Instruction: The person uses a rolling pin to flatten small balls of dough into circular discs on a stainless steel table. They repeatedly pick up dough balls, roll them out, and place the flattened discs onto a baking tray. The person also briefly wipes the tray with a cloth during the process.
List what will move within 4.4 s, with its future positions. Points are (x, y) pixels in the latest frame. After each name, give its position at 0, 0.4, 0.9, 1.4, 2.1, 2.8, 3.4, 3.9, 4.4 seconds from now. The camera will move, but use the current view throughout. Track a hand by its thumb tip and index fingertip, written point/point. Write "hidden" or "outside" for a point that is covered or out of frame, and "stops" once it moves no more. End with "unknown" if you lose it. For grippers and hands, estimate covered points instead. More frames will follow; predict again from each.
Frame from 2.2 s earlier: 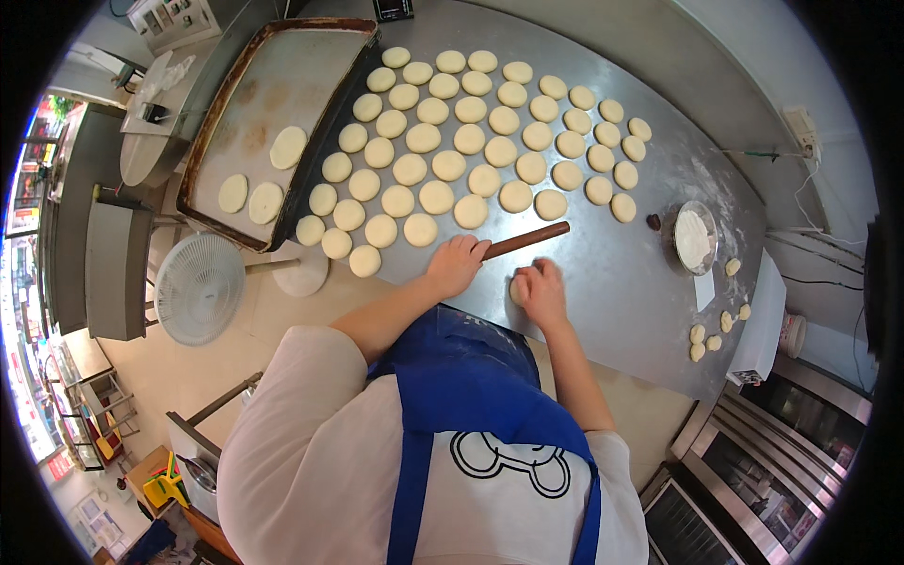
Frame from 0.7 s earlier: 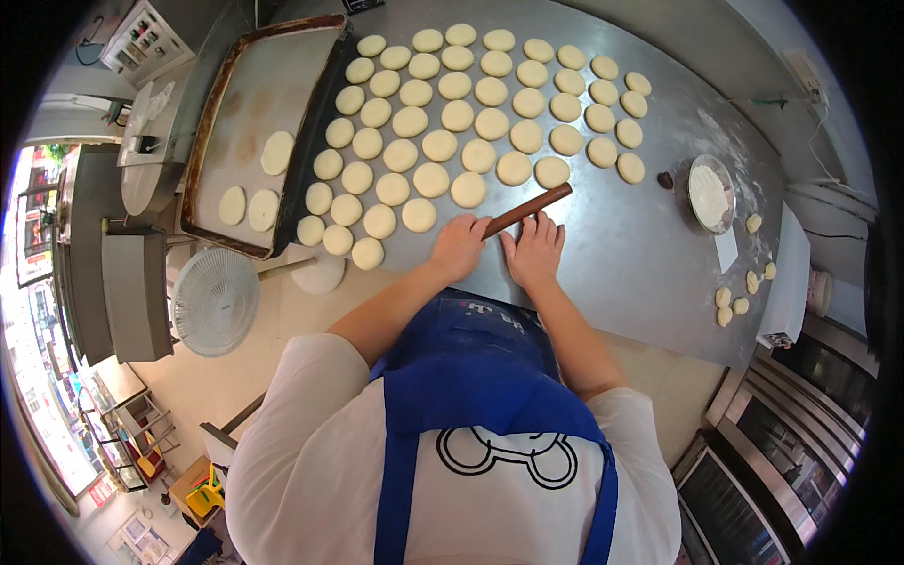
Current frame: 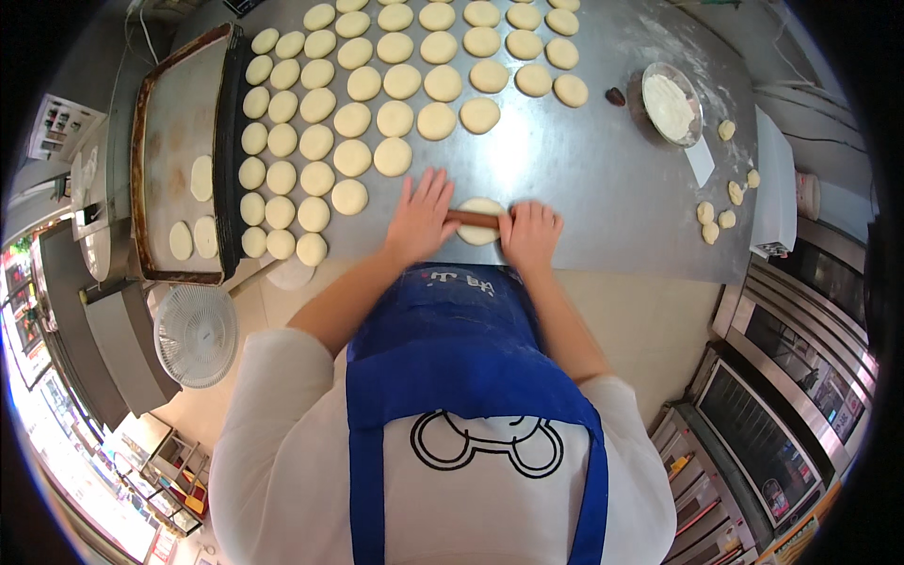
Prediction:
wooden rolling pin: (475, 219) (478, 240) (477, 246) (474, 215) (420, 209) (474, 219) (478, 185) (485, 240) (507, 242)
round piece of dough: (480, 220) (480, 220) (487, 223) (476, 213) (478, 214) (481, 214) (481, 214) (485, 213) (384, 193)
left hand: (454, 220)/(449, 181) (447, 265)/(459, 226) (482, 223)/(478, 208) (463, 247)/(448, 221) (421, 238)/(408, 223) (452, 227)/(440, 184) (457, 181)/(461, 146) (484, 208)/(481, 196) (352, 179)/(372, 165)
right hand: (503, 207)/(517, 206) (502, 254)/(513, 224) (505, 256)/(512, 231) (496, 209)/(504, 198) (450, 205)/(463, 202) (504, 221)/(518, 209) (507, 172)/(526, 143) (516, 246)/(521, 228) (535, 254)/(538, 240)

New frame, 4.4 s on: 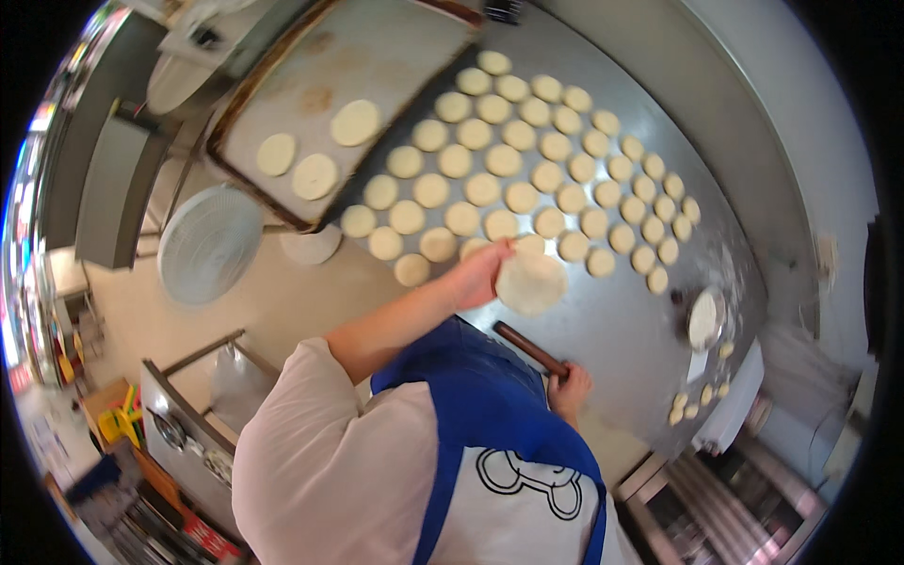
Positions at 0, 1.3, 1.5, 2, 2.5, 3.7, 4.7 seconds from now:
wooden rolling pin: (540, 355) (533, 335) (529, 329) (528, 317) (542, 296) (547, 285) (563, 297)
round piece of dough: (531, 284) (245, 131) stops
round piece of dough: (530, 246) (530, 246) (530, 246) (526, 249) (553, 336) hidden (571, 329)
left hand: (504, 249)/(521, 248) (460, 244)/(471, 232) (512, 329)/(530, 319) (514, 329)/(528, 312) (524, 308)/(535, 289) (519, 303)/(536, 285) (570, 291)/(587, 277)
right hand: (555, 375)/(565, 366) (552, 360)/(561, 347) (549, 345)/(557, 331) (520, 246)/(528, 228) (551, 329)/(556, 316) (541, 295)/(565, 285) (589, 301)/(613, 288)

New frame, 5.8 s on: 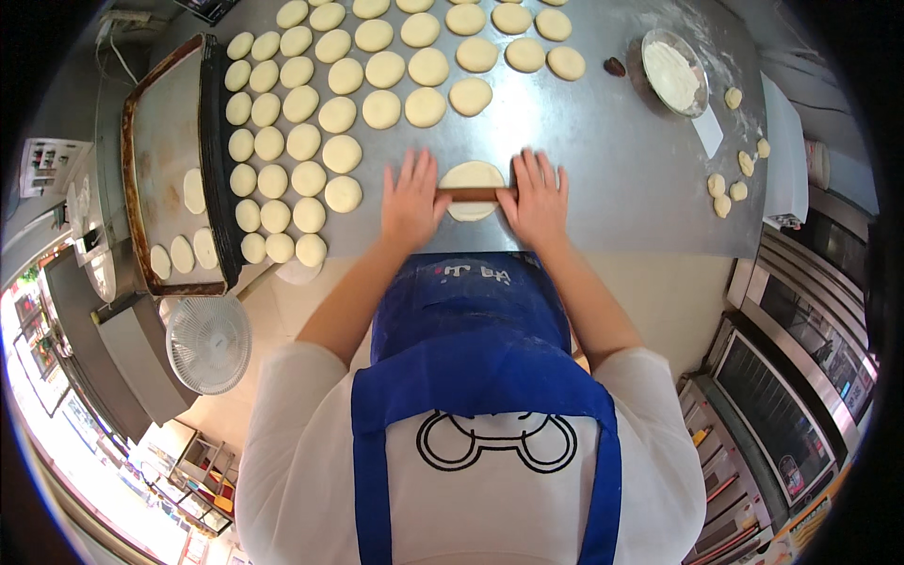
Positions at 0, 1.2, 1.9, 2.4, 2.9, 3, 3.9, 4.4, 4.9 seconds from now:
wooden rolling pin: (473, 195) (411, 171) (404, 181) (404, 181) (404, 181) (404, 181) (404, 181) (425, 213) (421, 178)
round piece of dough: (472, 191) (472, 187) (477, 188) (472, 220) (193, 151) (197, 138) (189, 129) stops
round piece of dough: (470, 96) (470, 96) (470, 96) (470, 96) (470, 96) (470, 96) (470, 96) (466, 98) (492, 202)
left hand: (447, 195)/(431, 154) (401, 191)/(402, 165) (476, 185)/(469, 153) (463, 210)/(459, 204) (180, 151)/(194, 130) (180, 138)/(198, 118) (384, 179)/(380, 141) (426, 231)/(426, 203) (425, 196)/(421, 165)
right hand: (504, 187)/(519, 153) (484, 218)/(486, 217) (552, 264)/(556, 270) (561, 269)/(561, 276) (546, 266)/(551, 259) (543, 276)/(547, 269) (506, 196)/(504, 182) (466, 100)/(480, 89) (483, 180)/(489, 175)

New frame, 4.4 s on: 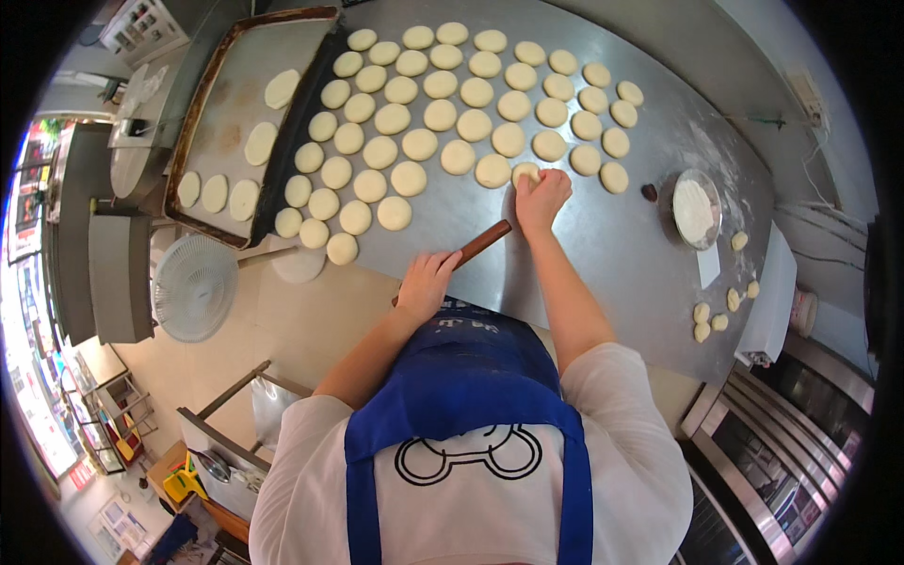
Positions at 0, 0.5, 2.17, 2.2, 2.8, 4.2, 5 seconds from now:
wooden rolling pin: (455, 260) (463, 228) (514, 242) (514, 240) (506, 255) (493, 264) (501, 289)
round piece of dough: (525, 177) (514, 270) (512, 262) (512, 262) (511, 271) (497, 244) (506, 252)
left hand: (447, 276)/(456, 252) (457, 246)/(466, 218) (507, 226)/(511, 183) (507, 223)/(512, 180) (517, 252)/(522, 239) (464, 279)/(473, 236) (506, 257)/(510, 242)
right hand: (522, 178)/(536, 173) (512, 250)/(517, 248) (545, 236)/(561, 232) (546, 234)/(563, 228) (526, 273)/(545, 249) (516, 279)/(537, 254) (527, 302)/(534, 287)

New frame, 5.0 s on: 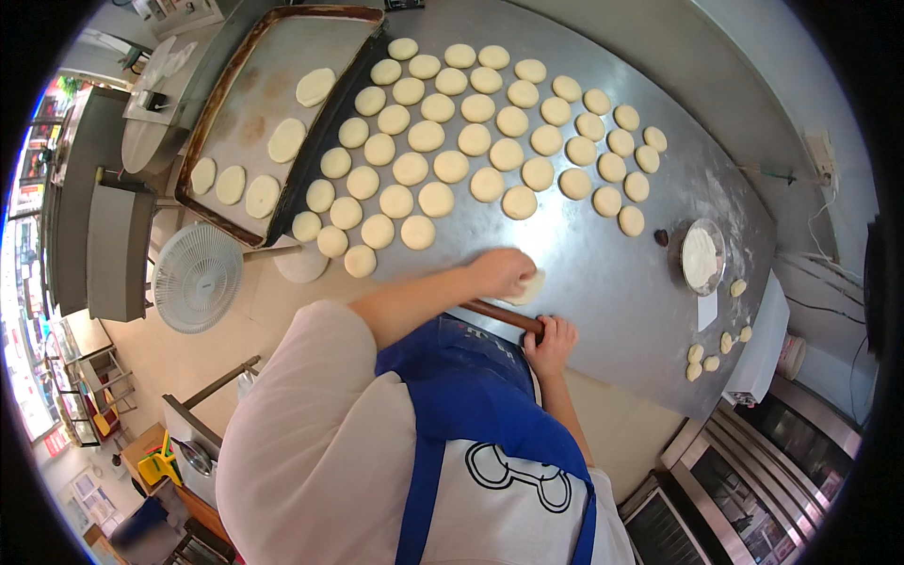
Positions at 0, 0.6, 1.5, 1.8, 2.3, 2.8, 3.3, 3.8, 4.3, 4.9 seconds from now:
wooden rolling pin: (511, 318) (536, 325) (535, 333) (526, 321) (508, 289) (501, 290) (500, 251) (497, 242) (500, 242) (513, 299)
round piece of dough: (523, 282) (346, 59) (365, 47) (351, 38) stops
round piece of dough: (417, 232) (417, 232) (417, 232) (417, 232) (417, 232) (418, 249) hidden hidden hidden (516, 281)
left hand: (521, 287)/(526, 273) (326, 43)/(350, 42) (367, 36)/(356, 28) (404, 101)/(402, 80) (482, 301)/(485, 286) (477, 293)/(480, 282) (473, 265)/(482, 244) (471, 261)/(480, 239) (477, 263)/(485, 241) (476, 306)/(495, 268)
right hand: (533, 332)/(542, 318) (540, 346)/(552, 334) (535, 352)/(546, 341) (540, 331)/(542, 319) (437, 245)/(440, 226) (420, 258)/(420, 238) (506, 276)/(515, 278) (489, 270)/(509, 249) (498, 257)/(522, 235) (519, 316)/(542, 295)

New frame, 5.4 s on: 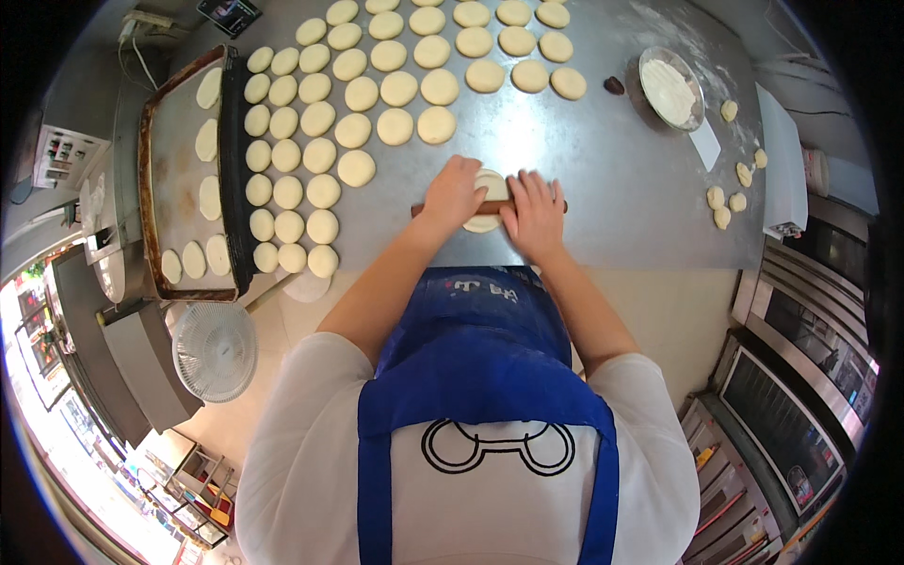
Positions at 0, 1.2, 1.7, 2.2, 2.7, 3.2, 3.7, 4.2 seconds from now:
wooden rolling pin: (489, 208) (423, 206) (471, 232) (469, 226) (479, 227) (498, 240) (517, 223) (518, 227)
round piece of dough: (483, 199) (457, 216) (465, 212) (465, 212) (472, 209) (389, 242) (189, 207) (177, 206)
left hand: (482, 193)/(476, 172) (422, 243)/(410, 227) (444, 241)/(441, 204) (444, 245)/(434, 201) (475, 202)/(469, 181) (392, 230)/(381, 227) (177, 200)/(192, 186) (206, 187)/(182, 186)
right hand: (503, 208)/(513, 178) (458, 212)/(465, 179) (506, 221)/(517, 220) (494, 230)/(500, 201) (498, 239)/(501, 210) (529, 240)/(528, 227) (537, 252)/(541, 232) (542, 251)/(544, 235)

